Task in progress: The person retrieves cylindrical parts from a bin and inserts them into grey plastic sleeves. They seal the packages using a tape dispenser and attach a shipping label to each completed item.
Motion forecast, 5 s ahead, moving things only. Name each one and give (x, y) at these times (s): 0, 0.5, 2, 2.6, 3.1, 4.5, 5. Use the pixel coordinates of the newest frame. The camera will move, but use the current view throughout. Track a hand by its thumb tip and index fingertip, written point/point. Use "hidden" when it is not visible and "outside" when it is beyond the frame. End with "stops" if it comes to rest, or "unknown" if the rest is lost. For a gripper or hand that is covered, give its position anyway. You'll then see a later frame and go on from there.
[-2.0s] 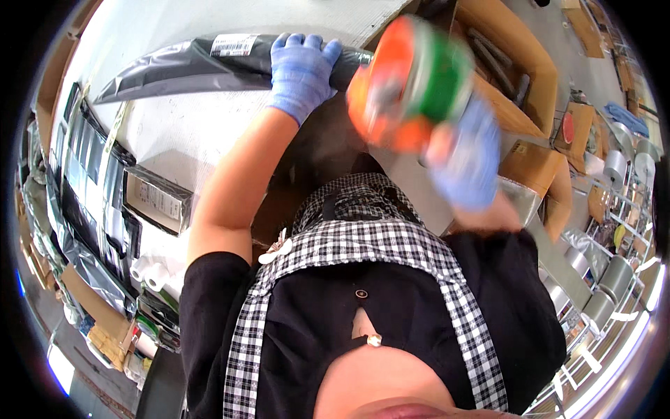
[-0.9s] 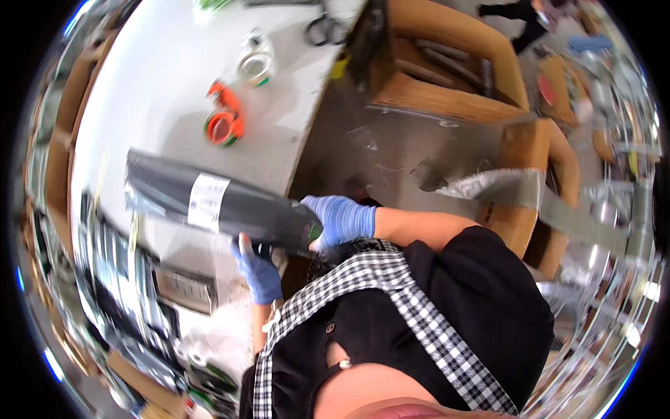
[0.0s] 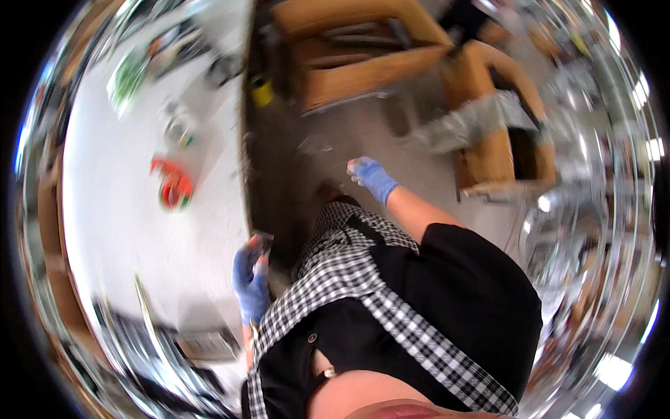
pink plastic-wrapped roll: (351, 56) (351, 56) (351, 56) (351, 56) (351, 56) (194, 174) (179, 258)
left hand: (263, 259)/(254, 242) (253, 273)/(235, 269) (234, 270)/(216, 277) (265, 164)/(252, 145) (261, 90)/(239, 69) (115, 177)/(120, 169) (135, 305)/(129, 277)
right hand: (350, 167)/(347, 169) (237, 187)/(229, 186) (225, 210)/(219, 214) (288, 127)/(289, 124) (348, 69)/(351, 74) (264, 159)/(241, 144) (243, 227)/(213, 209)

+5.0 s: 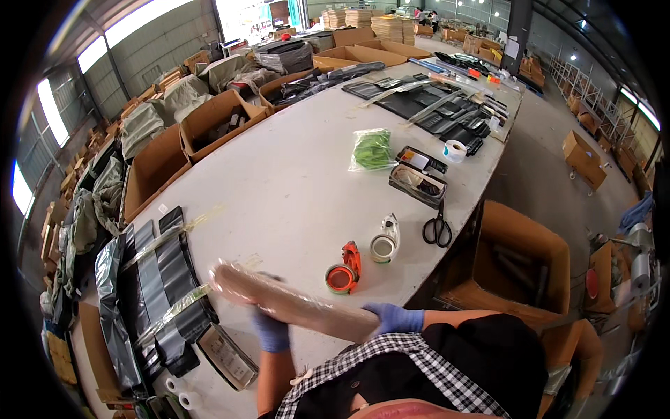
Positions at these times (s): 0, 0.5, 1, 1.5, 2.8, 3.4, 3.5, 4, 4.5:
pink plastic-wrapped roll: (293, 303) (302, 248) (312, 235) (305, 262) (319, 224) (324, 273) (327, 275) (357, 255) (359, 306)
grey plastic sleeve: hidden hidden hidden hidden hidden (182, 291) (183, 290) (231, 253) (296, 249)
left hand: (252, 296)/(263, 277) (321, 320)/(326, 309) (298, 316)/(314, 311) (288, 324)/(308, 319) (311, 314)/(322, 318) (198, 324)/(195, 319) (191, 320)/(188, 317) (245, 262)/(238, 252) (307, 278)/(309, 276)
right hand: (367, 341)/(356, 312) (295, 224)/(291, 216) (319, 169)/(304, 153) (303, 230)/(296, 183) (309, 306)/(301, 289) (348, 300)/(337, 266) (348, 300)/(338, 267) (376, 291)/(372, 257) (408, 322)/(389, 300)

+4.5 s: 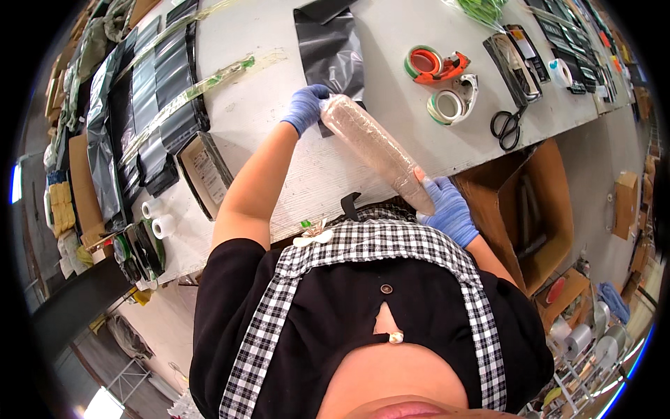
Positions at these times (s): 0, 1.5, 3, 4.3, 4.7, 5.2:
pink plastic-wrapped roll: (377, 152) (343, 150) (343, 133) hidden hidden hidden
grey plastic sleeve: (331, 58) (329, 51) (290, 65) (300, 124) (293, 129) (300, 141)
left hand: (331, 97)/(334, 95) (343, 127)/(314, 104) (320, 130)/(310, 124) (316, 190)/(314, 185) (305, 168)/(313, 170) (325, 196)/(323, 196)
right hand: (424, 211)/(419, 175) (521, 75)/(522, 64) (384, 187)/(378, 173) (377, 196)/(380, 190) (368, 154)/(349, 152) (355, 174)/(356, 169)

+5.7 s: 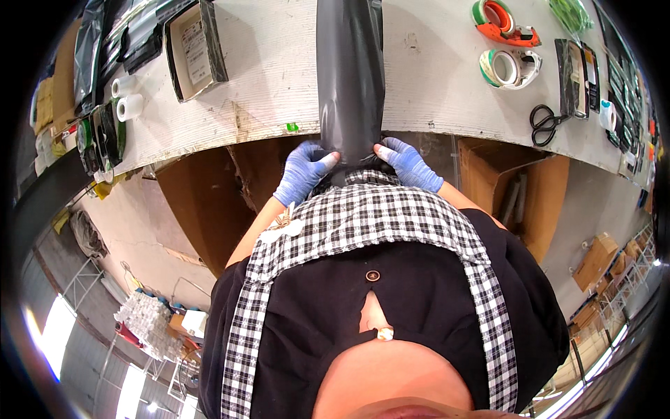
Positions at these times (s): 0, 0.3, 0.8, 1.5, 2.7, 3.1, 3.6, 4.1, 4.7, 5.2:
grey plastic sleeve: (351, 73) (360, 77) (353, 50) outside stops
white shipping label: (195, 50) (195, 50) (195, 50) (201, 36) (299, 63) (325, 62) (322, 68) (257, 103) (279, 87) (294, 88)
left hand: (336, 157)/(330, 157) (335, 148)/(331, 146) (314, 134)/(309, 122) (215, 55)/(217, 45) (280, 131)/(259, 101) (276, 121)/(279, 112) (281, 121)/(282, 117) (286, 124)/(285, 120) (296, 122)/(292, 116) (262, 128)/(260, 125)
right hand: (374, 146)/(369, 148) (383, 142)/(378, 147) (396, 133)/(389, 129) (439, 107)/(432, 106) (303, 76)/(303, 61) (320, 77)/(319, 63) (322, 82)/(321, 69) (294, 129)/(292, 107) (309, 119)/(307, 106) (346, 90)/(341, 87)

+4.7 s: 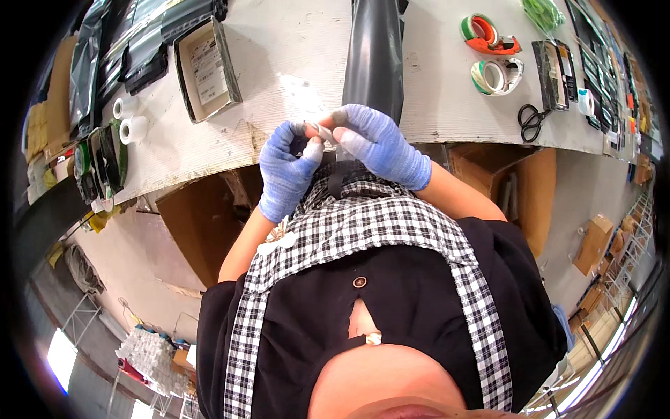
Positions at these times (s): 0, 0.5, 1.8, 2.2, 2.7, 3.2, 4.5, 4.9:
orange tape dispenser: (488, 36) (488, 36) (489, 35) (486, 98) (428, 179) (441, 149) (507, 184) (489, 157)
grey plastic sleeve: (375, 61) (375, 61) (367, 71) (370, 80) (370, 87) (356, 80) (396, 92) (386, 91)
white shipping label: (306, 105) (316, 107) (364, 83) (368, 82) (372, 82) (357, 76) (394, 89) (384, 88)
left hand: (319, 139)/(315, 134) (281, 148)/(280, 145) (360, 178)/(343, 172) (359, 168)/(343, 151) (383, 189)/(383, 183) (354, 158)/(355, 157) (405, 154)/(431, 144) (397, 154)/(422, 144)
right hand: (335, 135)/(330, 124) (365, 107)/(358, 105) (476, 56)/(484, 33) (511, 94)/(498, 74) (473, 171)/(455, 153) (472, 147)/(465, 136) (523, 176)/(525, 163) (505, 146)/(504, 135)

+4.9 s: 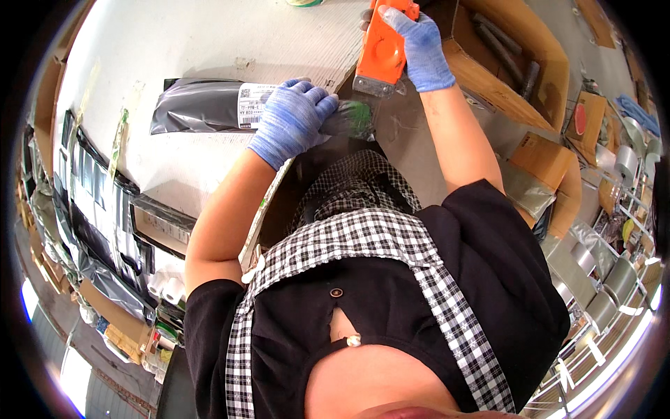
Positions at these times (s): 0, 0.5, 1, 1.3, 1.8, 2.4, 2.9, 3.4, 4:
orange tape dispenser: (385, 44) (330, 29) (263, 43) stops
grey plastic sleeve: (256, 107) (259, 113) (254, 113) (208, 143) (608, 225) hidden hidden hidden hidden
white shipping label: (254, 106) (259, 115) (263, 117) (224, 148) hidden hidden hidden hidden hidden
left hand: (322, 133)/(329, 103) (337, 140)/(351, 99) (298, 173)/(260, 134) (237, 164)/(229, 144) (373, 144)/(377, 116) (361, 141)/(355, 127) (283, 183)/(286, 198) (286, 165)/(293, 181) (476, 93)/(460, 101)
right hand: (383, 16)/(375, 7) (324, 56)/(320, 44) (331, 162)/(329, 120) (328, 185)/(310, 136) (581, 205)/(575, 203) (429, 89)/(424, 82) (350, 92)/(334, 59) (356, 94)/(336, 60) (482, 125)/(479, 113)

